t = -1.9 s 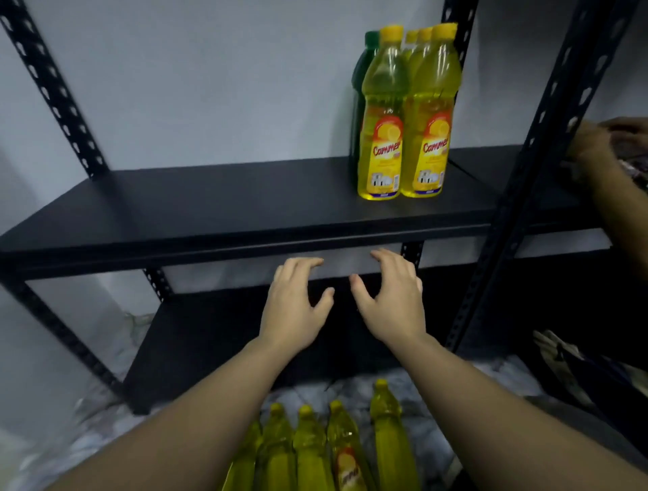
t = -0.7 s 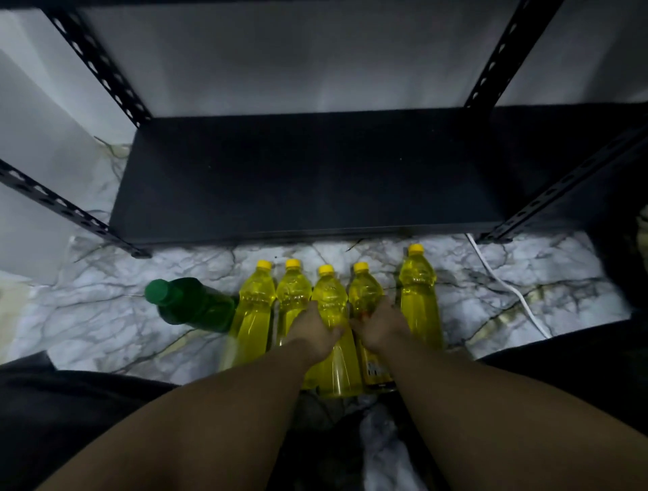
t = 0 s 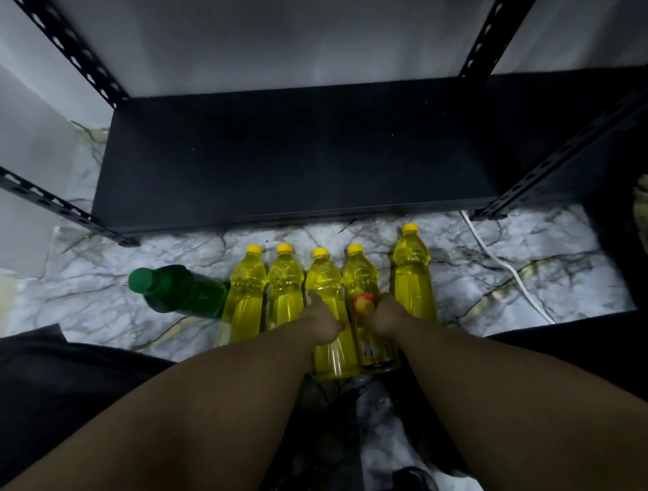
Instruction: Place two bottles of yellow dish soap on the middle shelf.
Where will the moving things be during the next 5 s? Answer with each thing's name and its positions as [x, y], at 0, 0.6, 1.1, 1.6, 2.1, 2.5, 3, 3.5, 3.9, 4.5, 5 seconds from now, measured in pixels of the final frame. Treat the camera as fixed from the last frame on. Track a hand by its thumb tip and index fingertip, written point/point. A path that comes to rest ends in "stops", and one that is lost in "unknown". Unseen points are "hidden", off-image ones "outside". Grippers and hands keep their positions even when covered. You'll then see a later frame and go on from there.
yellow dish soap bottle: [328, 315] [330, 324] [323, 281] [310, 211] outside hidden hidden hidden hidden hidden hidden
yellow dish soap bottle: [366, 308] [364, 309] [366, 260] [396, 173] outside hidden hidden hidden hidden hidden hidden
left hand: [345, 322]/[304, 286] [349, 335]/[319, 314] [343, 290]/[327, 261] [352, 226]/[324, 176] outside unknown
right hand: [353, 317]/[375, 300] [350, 321]/[375, 305] [352, 277]/[377, 254] [375, 214]/[409, 175] outside unknown

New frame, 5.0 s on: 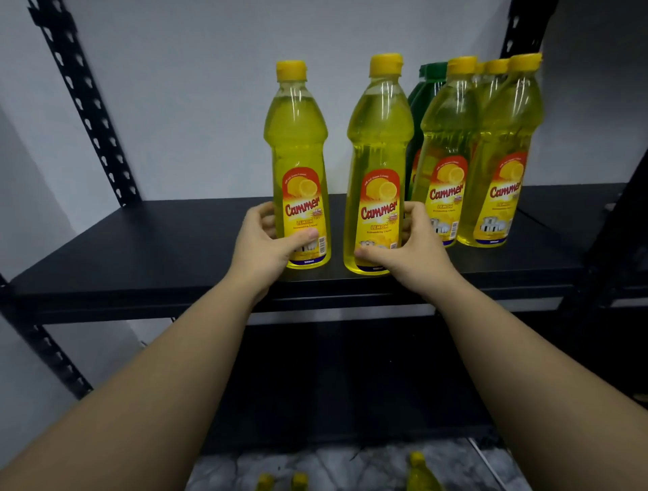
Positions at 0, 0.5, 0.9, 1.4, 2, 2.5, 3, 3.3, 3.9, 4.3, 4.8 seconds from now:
yellow dish soap bottle: [299, 167] [299, 162] [299, 162] [299, 162] [299, 162] [299, 162] [294, 164] [309, 161] [375, 151] [377, 150] [377, 163]
yellow dish soap bottle: [378, 167] [373, 166] [373, 163] [374, 147] [381, 143] [398, 139] [398, 139] [398, 139] [398, 139] hidden hidden
left hand: [317, 231]/[283, 207] [351, 237]/[323, 220] [379, 232]/[349, 216] [377, 205]/[348, 201] [378, 197]/[354, 190] [374, 237]/[362, 232] [311, 227]/[270, 212] [325, 222]/[290, 206] [381, 211]/[357, 194] [383, 210]/[364, 189] [371, 270]/[349, 239]
right hand: [354, 252]/[387, 210] [391, 265]/[418, 245] [422, 275]/[432, 258] [421, 275]/[431, 258] [420, 274]/[429, 259] [424, 279]/[432, 259] [429, 276]/[435, 255] [430, 274]/[435, 254] [429, 273]/[434, 254] [428, 274]/[432, 254] [418, 296]/[434, 263]

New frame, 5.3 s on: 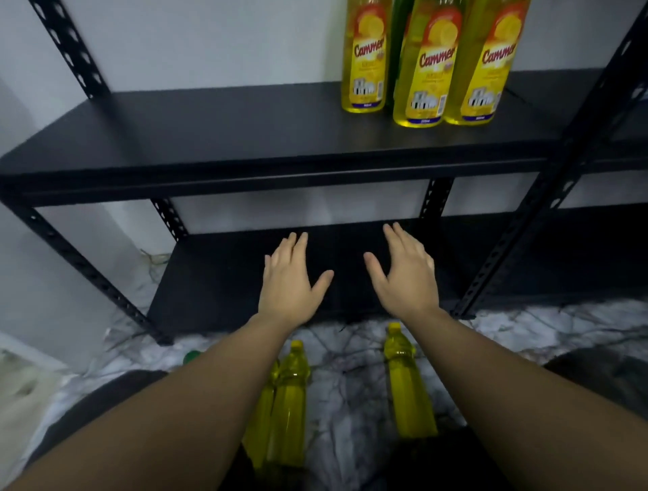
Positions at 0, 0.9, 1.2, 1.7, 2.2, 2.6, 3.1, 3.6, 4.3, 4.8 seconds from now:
yellow dish soap bottle: [291, 405] [291, 405] [294, 401] [308, 411] [321, 403] [325, 363] [321, 302] [320, 198] [299, 35] [292, 9]
yellow dish soap bottle: [407, 383] [407, 383] [404, 383] [379, 401] [360, 381] [357, 347] [362, 287] [377, 184] [382, 17] outside
left hand: [329, 268]/[301, 231] [309, 390]/[278, 366] [304, 390]/[274, 361] [316, 402]/[287, 373] [342, 407]/[322, 385] [340, 374]/[321, 341] [338, 320]/[321, 288] [340, 219]/[321, 179] [324, 82]/[302, 41] [320, 49]/[299, 18]
right hand: [369, 251]/[389, 225] [386, 381]/[419, 370] [388, 400]/[423, 376] [369, 413]/[396, 392] [351, 402]/[376, 379] [348, 375]/[370, 350] [346, 320]/[375, 295] [357, 232]/[392, 195] [350, 99]/[397, 39] [344, 73]/[390, 9]

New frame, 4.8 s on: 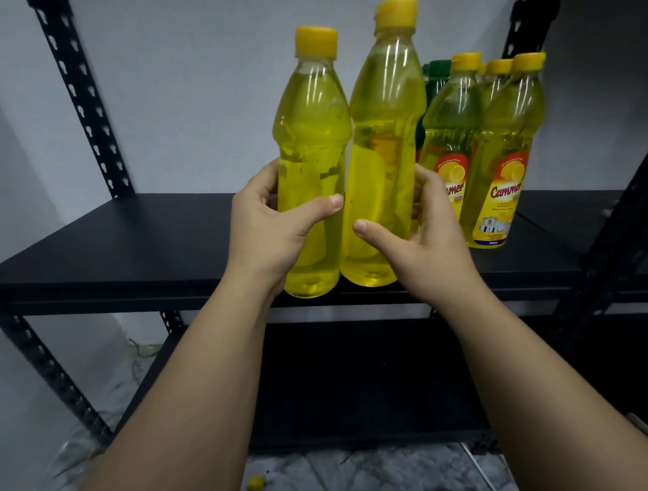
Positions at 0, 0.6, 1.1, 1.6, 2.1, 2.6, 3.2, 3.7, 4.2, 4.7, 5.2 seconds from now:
yellow dish soap bottle: [312, 165] [294, 160] [295, 161] [290, 167] [292, 166] [293, 165] [290, 162] stops
yellow dish soap bottle: [383, 147] [355, 157] [363, 161] [368, 166] [368, 163] [366, 161] [366, 160] [368, 158] [369, 160] [387, 154] [386, 155]
left hand: [337, 196]/[317, 168] [321, 165]/[295, 163] [328, 173]/[289, 168] [330, 216]/[273, 188] [320, 226]/[272, 201] [311, 225]/[277, 203] [311, 227]/[277, 207] [299, 218]/[262, 202] [365, 242]/[341, 215] [384, 235]/[355, 209] [353, 243]/[341, 228]
right hand: [360, 218]/[404, 163] [322, 224]/[372, 169] [333, 226]/[374, 176] [331, 231]/[380, 185] [339, 231]/[384, 197] [347, 234]/[390, 199] [339, 236]/[390, 202] [347, 247]/[391, 215] [409, 273]/[414, 249] [408, 274]/[414, 252] [398, 276]/[414, 260]

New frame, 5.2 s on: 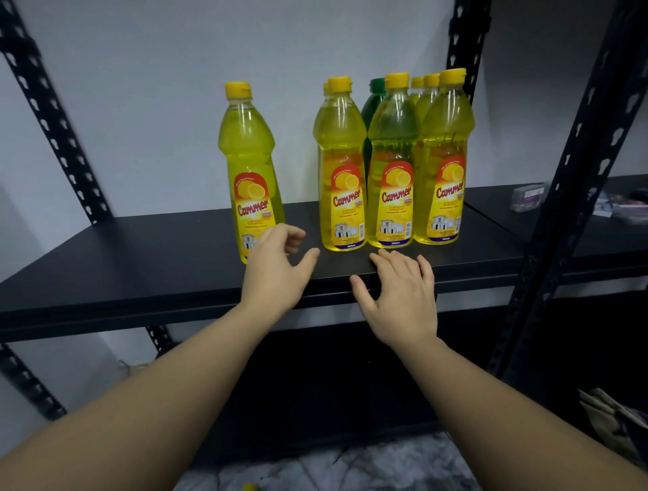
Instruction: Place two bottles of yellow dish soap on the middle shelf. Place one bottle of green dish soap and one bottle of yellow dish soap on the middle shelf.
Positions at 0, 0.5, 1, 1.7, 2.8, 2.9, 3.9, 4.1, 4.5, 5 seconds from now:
yellow dish soap bottle: [251, 175] [255, 177] [283, 165] [298, 156] [303, 158] stops
left hand: [315, 249]/[303, 236] [275, 248]/[236, 228] [295, 224]/[264, 212] [310, 210]/[286, 203] [265, 330]/[249, 281] [258, 362]/[234, 312] outside outside outside outside
right hand: [358, 276]/[375, 260] [353, 276]/[376, 258] [354, 275]/[375, 261] [350, 267]/[372, 259] [300, 345]/[337, 302] [283, 364]/[321, 320] outside/[254, 468] outside outside outside

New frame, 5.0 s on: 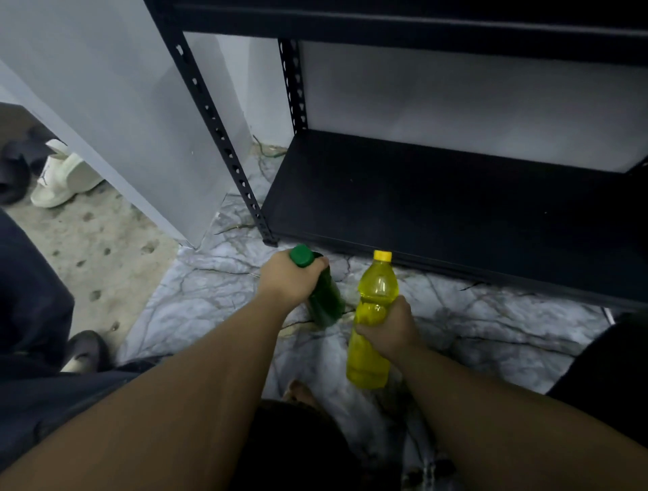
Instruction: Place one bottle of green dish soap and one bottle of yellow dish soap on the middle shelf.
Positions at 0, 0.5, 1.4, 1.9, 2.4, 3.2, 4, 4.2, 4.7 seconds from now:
yellow dish soap bottle: [374, 321] [407, 237] hidden hidden hidden outside outside outside outside
green dish soap bottle: [319, 289] [378, 238] hidden hidden hidden hidden hidden hidden hidden
left hand: [325, 256]/[309, 271] [343, 169]/[314, 162] unknown
right hand: [355, 328]/[383, 308] [378, 258]/[413, 199] unknown

